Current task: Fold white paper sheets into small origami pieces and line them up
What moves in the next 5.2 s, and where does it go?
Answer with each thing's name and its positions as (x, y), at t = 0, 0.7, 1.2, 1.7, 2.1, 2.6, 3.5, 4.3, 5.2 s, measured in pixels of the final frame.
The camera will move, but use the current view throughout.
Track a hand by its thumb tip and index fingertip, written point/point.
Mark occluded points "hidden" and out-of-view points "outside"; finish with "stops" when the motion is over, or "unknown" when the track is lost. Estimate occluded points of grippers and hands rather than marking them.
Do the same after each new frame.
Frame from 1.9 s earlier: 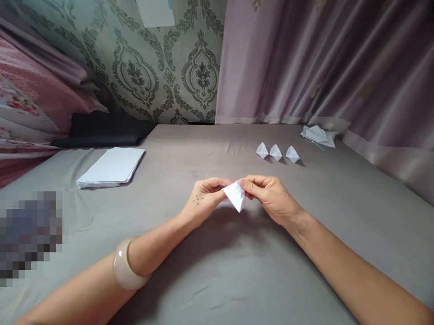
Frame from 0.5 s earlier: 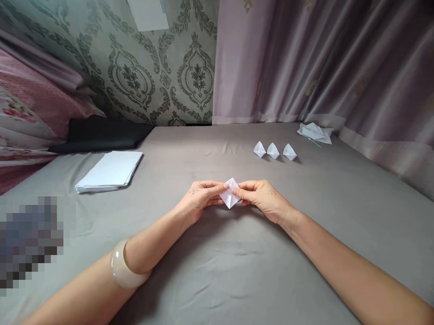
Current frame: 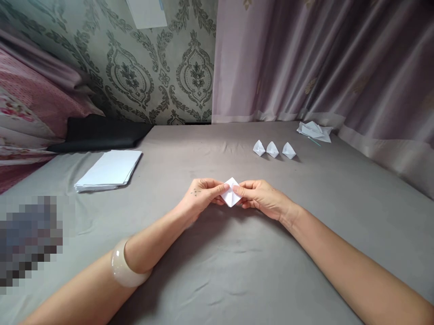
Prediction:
white folded origami paper: (231, 192) (234, 192) (234, 197) (236, 201) stops
left hand: (232, 185)/(230, 191) (234, 186)/(227, 194) (229, 192)/(224, 204) (235, 211)/(238, 204) (234, 207)/(236, 209) (226, 198)/(227, 202) (229, 197)/(227, 201) (227, 195)/(225, 202) (224, 198)/(236, 199)
right hand: (232, 189)/(231, 195) (229, 197)/(231, 195) (231, 188)/(232, 199) (238, 192)/(236, 192) (251, 209)/(236, 207) (245, 199)/(244, 206) (246, 199)/(248, 203) (247, 197)/(252, 205) (251, 198)/(254, 203)

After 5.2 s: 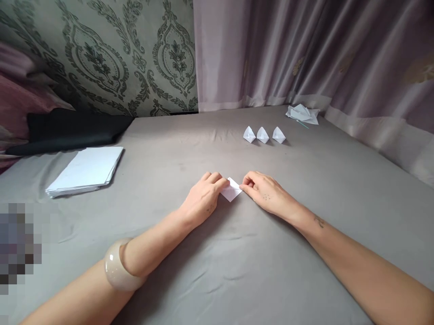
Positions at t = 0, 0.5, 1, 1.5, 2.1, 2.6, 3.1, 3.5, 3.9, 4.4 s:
white folded origami paper: (231, 190) (228, 189) (226, 189) (231, 190) (239, 197) (234, 179) (228, 185) stops
left hand: (217, 188)/(229, 188) (214, 193)/(221, 196) (206, 187)/(217, 191) (221, 189)/(221, 190) (235, 191)/(228, 180) (224, 181)/(226, 183) (219, 190)/(217, 195) (217, 188)/(217, 193) (217, 186)/(216, 191) (218, 186)/(214, 194)
right hand: (243, 185)/(247, 189) (235, 198)/(227, 192) (232, 195)/(227, 194) (231, 189)/(224, 175) (240, 190)/(242, 194) (239, 183)/(237, 180) (240, 187)/(235, 192) (236, 187)/(233, 191) (234, 183)/(235, 188) (232, 183)/(242, 190)

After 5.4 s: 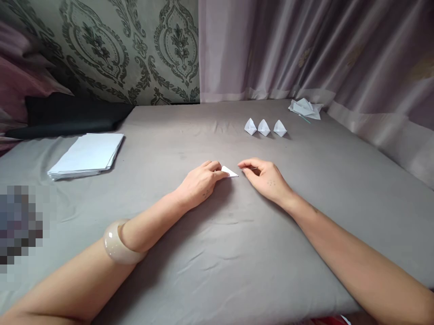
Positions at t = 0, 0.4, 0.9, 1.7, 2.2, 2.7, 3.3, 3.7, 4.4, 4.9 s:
white folded origami paper: (227, 172) (226, 171) (226, 172) (221, 171) (221, 170) (219, 173) (227, 163) (245, 150) (232, 160) (233, 152)
left hand: (216, 176)/(229, 178) (218, 176)/(230, 176) (216, 176)/(228, 180) (201, 165)/(207, 164) (212, 174)/(213, 177) (213, 175)/(213, 174) (223, 165)/(220, 171) (243, 153)/(237, 162) (231, 154)/(230, 164) (228, 153)/(234, 158)
right hand: (243, 169)/(236, 168) (245, 177)/(232, 175) (250, 172)/(240, 162) (215, 191)/(215, 175) (220, 190)/(217, 175) (224, 171)/(223, 170) (227, 163)/(229, 159) (248, 143)/(242, 152) (246, 146)/(236, 157) (236, 156)/(239, 157)

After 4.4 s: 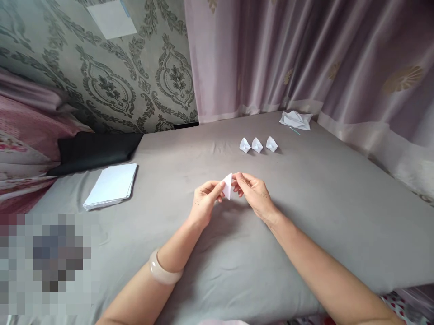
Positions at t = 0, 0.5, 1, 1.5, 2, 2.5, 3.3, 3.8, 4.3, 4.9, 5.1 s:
white folded origami paper: (227, 186) (227, 179) (229, 179) (230, 181) (229, 192) (229, 193) (226, 190) (226, 192) (220, 192) (224, 189) (224, 189)
left hand: (225, 183)/(226, 189) (223, 181)/(229, 183) (227, 183)/(230, 184) (227, 185)/(231, 188) (227, 189)/(227, 196) (230, 191)/(228, 196) (227, 184)/(227, 184) (227, 182)/(225, 190) (223, 186)/(217, 193) (224, 194)/(230, 185) (226, 192)/(231, 186)
right hand: (236, 175)/(231, 182) (230, 183)/(233, 182) (232, 181)/(233, 181) (231, 181)/(231, 184) (233, 190)/(231, 193) (232, 188)/(231, 195) (228, 187)/(229, 183) (225, 186)/(229, 196) (225, 195)/(219, 192) (233, 189)/(228, 189) (233, 188)/(226, 189)

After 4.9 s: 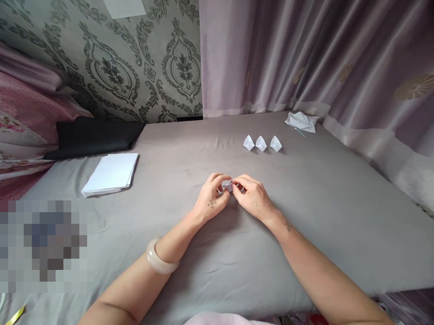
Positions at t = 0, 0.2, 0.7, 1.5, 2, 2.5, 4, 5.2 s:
white folded origami paper: (227, 185) (227, 185) (228, 186) (230, 192) (229, 194) (229, 194) (227, 181) (225, 182)
left hand: (227, 190)/(233, 181) (228, 188)/(234, 183) (230, 188)/(234, 182) (221, 192)/(227, 191) (221, 195)/(227, 195) (224, 195)/(227, 197) (222, 181)/(226, 179) (227, 179)/(228, 181)
right hand: (236, 185)/(230, 185) (236, 185)/(228, 185) (235, 184)/(230, 185) (240, 194)/(229, 193) (234, 197)/(228, 194) (237, 198)/(229, 195) (231, 188)/(227, 191) (229, 184)/(225, 185)

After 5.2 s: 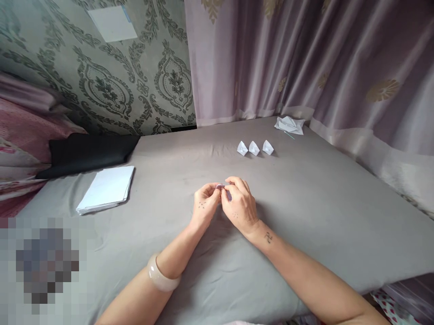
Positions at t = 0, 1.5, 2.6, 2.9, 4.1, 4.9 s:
white folded origami paper: (222, 188) (223, 198) (224, 189) (221, 185) (222, 189) (216, 188)
left hand: (223, 185)/(224, 187) (222, 189)/(221, 194) (220, 195)/(220, 197) (217, 192)/(217, 191) (220, 197)/(220, 194) (215, 189)/(214, 185)

